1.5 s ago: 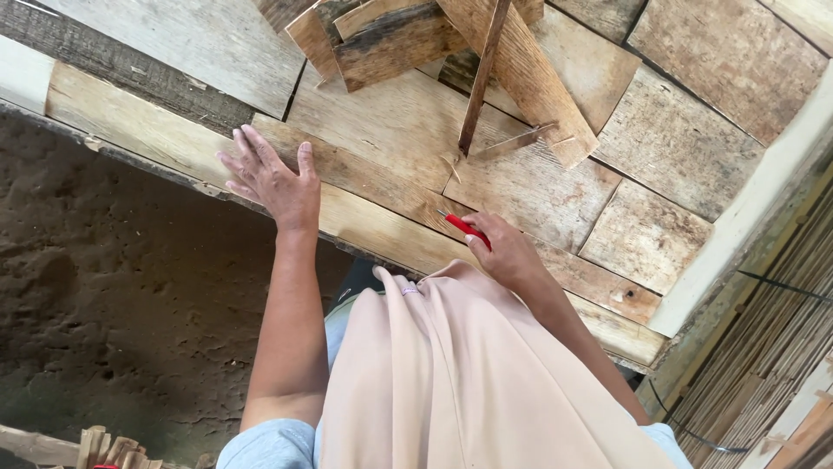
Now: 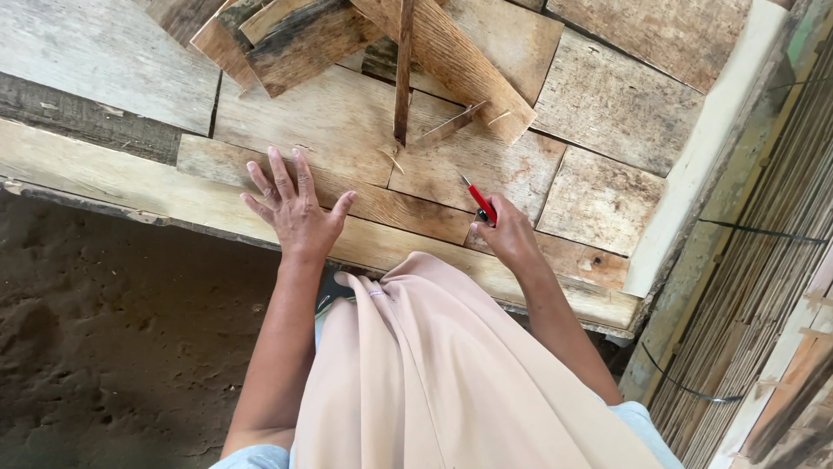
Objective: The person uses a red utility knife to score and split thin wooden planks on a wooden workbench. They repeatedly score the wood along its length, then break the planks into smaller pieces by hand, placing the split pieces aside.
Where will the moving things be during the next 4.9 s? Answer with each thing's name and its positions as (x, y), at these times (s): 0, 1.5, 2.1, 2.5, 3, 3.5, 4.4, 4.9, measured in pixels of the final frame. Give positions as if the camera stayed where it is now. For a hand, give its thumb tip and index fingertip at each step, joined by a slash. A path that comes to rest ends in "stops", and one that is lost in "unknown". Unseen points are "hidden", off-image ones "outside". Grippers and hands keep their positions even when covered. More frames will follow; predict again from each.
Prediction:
red utility knife: (480, 201) (563, 257) (576, 267) (591, 270) (588, 269) (622, 268) (487, 210) (486, 208)
short reddish veneer strip with a knot: (553, 254) (574, 255) (579, 254) (579, 253) (572, 254) (571, 254) (555, 253) (554, 252)
left hand: (352, 197)/(298, 151) (518, 260)/(541, 226) (532, 253)/(550, 228) (532, 252)/(549, 228) (529, 251)/(548, 227) (529, 252)/(550, 225) (388, 202)/(328, 171) (388, 203)/(325, 172)
right hand: (472, 231)/(480, 210) (549, 260)/(568, 264) (564, 280)/(592, 275) (579, 276)/(600, 278) (579, 274)/(597, 276) (605, 272)/(625, 276) (469, 229)/(489, 216) (468, 227)/(488, 214)

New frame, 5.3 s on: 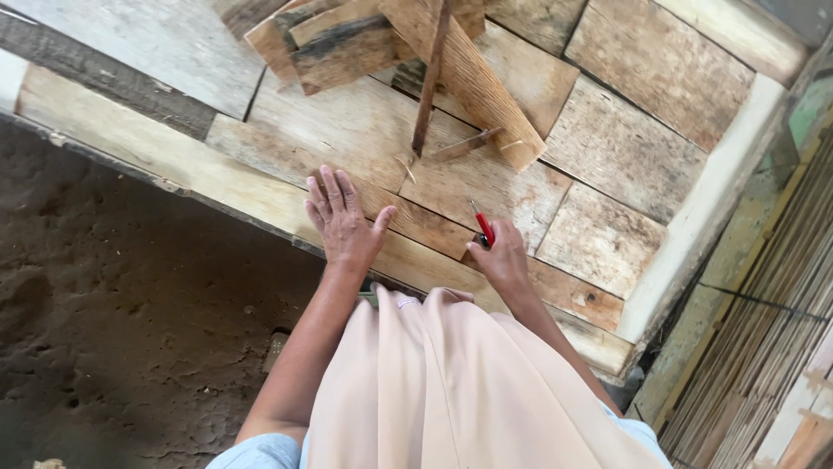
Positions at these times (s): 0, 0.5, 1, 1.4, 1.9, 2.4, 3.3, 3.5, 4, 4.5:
red utility knife: (484, 227) (424, 185) (284, 144) (262, 139) hidden hidden hidden hidden hidden hidden
left hand: (397, 211)/(341, 172) (375, 210)/(328, 169) (354, 207)/(306, 164) (353, 207)/(290, 161) (351, 203)/(299, 166) (354, 201)/(295, 162) (353, 203)/(290, 161) (353, 205)/(290, 160) (355, 204)/(301, 152) (354, 202)/(303, 152)
right hand: (466, 248)/(486, 238) (403, 206)/(420, 192) (280, 164)/(271, 122) (267, 155)/(248, 118) (257, 150)/(232, 115) (273, 159)/(248, 125) (317, 180)/(290, 147) (325, 185)/(298, 151) (344, 191)/(318, 163) (373, 203)/(343, 177)

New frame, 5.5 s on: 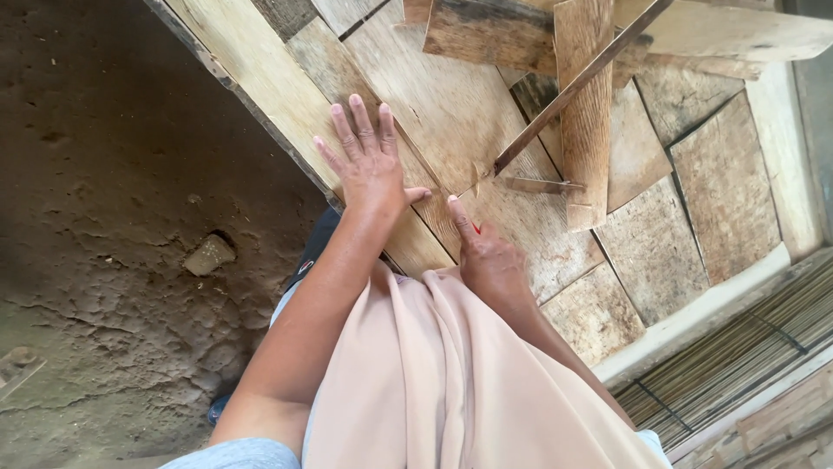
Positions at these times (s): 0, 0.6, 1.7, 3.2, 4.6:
red utility knife: (478, 231) (492, 251) (490, 249) (419, 141) hidden
left hand: (424, 195)/(381, 106) (426, 197)/(381, 108) (423, 197)/(380, 107) (418, 198)/(370, 111) (414, 185)/(376, 129)
right hand: (467, 242)/(451, 202) (477, 264)/(465, 223) (480, 265)/(462, 220) (412, 162)/(428, 151) (336, 83)/(322, 22)

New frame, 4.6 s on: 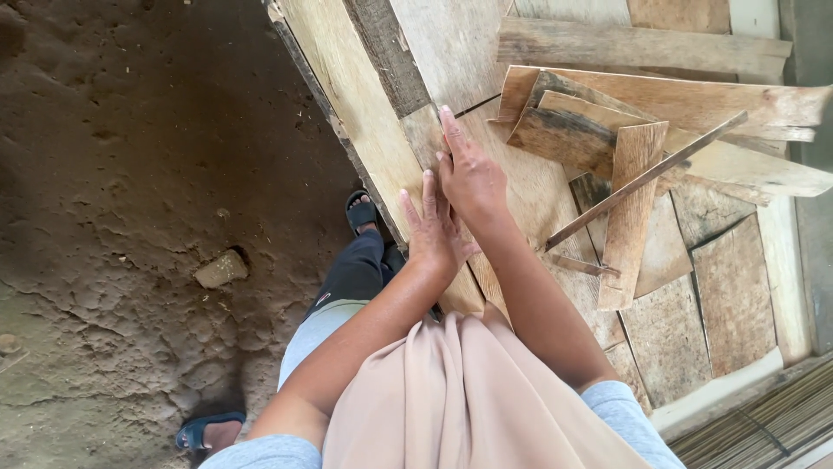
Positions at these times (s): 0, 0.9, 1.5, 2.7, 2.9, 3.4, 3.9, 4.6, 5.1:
red utility knife: hidden hidden (470, 171) (545, 284) (572, 308) (641, 295) (529, 324) (608, 269) (605, 281)
thin pale wood sliver: hidden hidden hidden (527, 284) (621, 329) (649, 202) (504, 247) (611, 189) (612, 214)
long narrow dark brown wood offcut: (647, 179) (647, 179) (647, 179) (647, 179) (647, 179) (647, 179) (647, 179) (638, 180) (611, 219)
left hand: (479, 249)/(453, 195) (480, 250)/(453, 189) (476, 251)/(454, 183) (505, 289)/(496, 220) (510, 290)/(496, 220) (508, 291)/(500, 225) (506, 281)/(483, 209) (537, 242)/(555, 216) (568, 268)/(557, 269)
right hand: (440, 157)/(442, 110) (444, 171)/(446, 128) (457, 188)/(474, 191) (515, 285)/(523, 282) (541, 298)/(547, 303) (616, 302)/(625, 299) (513, 334)/(522, 328) (591, 273)/(600, 277) (580, 269)/(581, 274)

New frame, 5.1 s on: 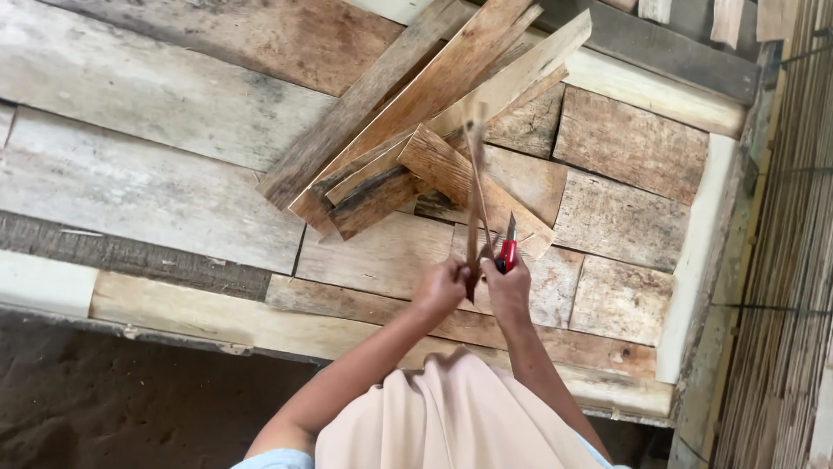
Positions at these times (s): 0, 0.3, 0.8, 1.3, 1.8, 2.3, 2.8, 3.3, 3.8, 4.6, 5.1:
red utility knife: (508, 253) (573, 277) (572, 253) (525, 204) (454, 213) (289, 237) (206, 213) (377, 206) (380, 198) (170, 266) (239, 259)
thin pale wood sliver: (480, 189) (597, 216) (605, 273) stops
long narrow dark brown wood offcut: (474, 202) (587, 232) (619, 292) stops
small brown wood scrap: (487, 253) (530, 279) (594, 317) stops
orange-brown grained plank: (474, 191) (474, 191) (474, 191) (527, 167) (527, 195) stops
short brown plank with black stain: (397, 186) (397, 186) (410, 186) (416, 174) (399, 148) (221, 204) (148, 190) (374, 145) (403, 171) stops
long grey-brown plank: (358, 102) (358, 102) (358, 102) (358, 102) (358, 102) (358, 102) (358, 102) (358, 102) (320, 71) (106, 259) (116, 246)
left hand: (471, 273)/(470, 277) (482, 275)/(479, 280) (406, 214)/(391, 169) (408, 208)/(396, 160) (390, 190)/(377, 175) (191, 279)/(182, 260) (157, 301)/(151, 285) (247, 239)/(250, 223) (255, 178)/(254, 171) (89, 292)/(72, 266) (47, 238)/outside
right hand: (481, 264)/(490, 262) (541, 271)/(552, 279) (548, 257)/(567, 244) (508, 214)/(546, 200) (429, 224)/(440, 206) (277, 258)/(274, 229) (195, 239)/(201, 215) (349, 209)/(362, 205) (349, 200)/(359, 189) (174, 281)/(161, 253) (229, 282)/(243, 260)

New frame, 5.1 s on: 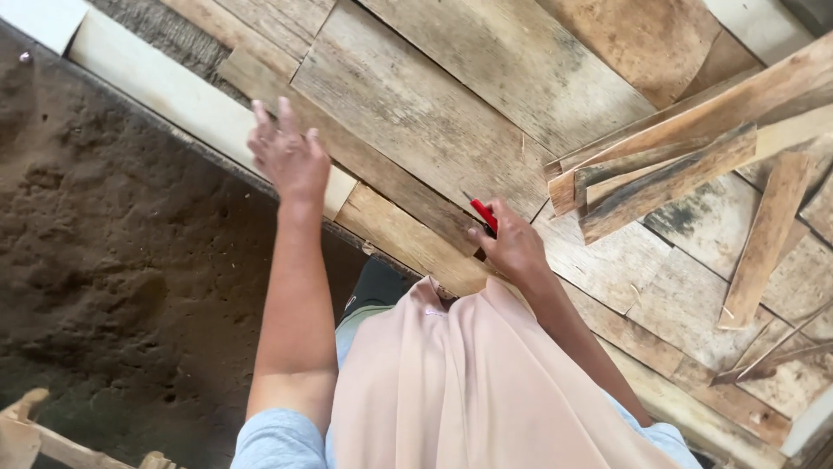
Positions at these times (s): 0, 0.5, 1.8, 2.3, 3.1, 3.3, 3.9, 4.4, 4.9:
red utility knife: (484, 214) (456, 229) (404, 194) (406, 194) (407, 193) (408, 195) (437, 200) (478, 200) (513, 223)
left hand: (315, 134)/(285, 98) (274, 90)/(233, 56) (280, 96)/(230, 60) (278, 96)/(230, 63) (281, 98)/(230, 62) (278, 97)/(229, 60) (355, 150)/(324, 108) (373, 160)/(334, 113) (434, 201)/(419, 147)
right hand: (471, 233)/(483, 215) (449, 245)/(458, 219) (402, 208)/(412, 175) (404, 209)/(412, 175) (404, 210)/(413, 177) (405, 210)/(414, 176) (427, 211)/(441, 189) (463, 214)/(472, 199) (501, 243)/(516, 232)

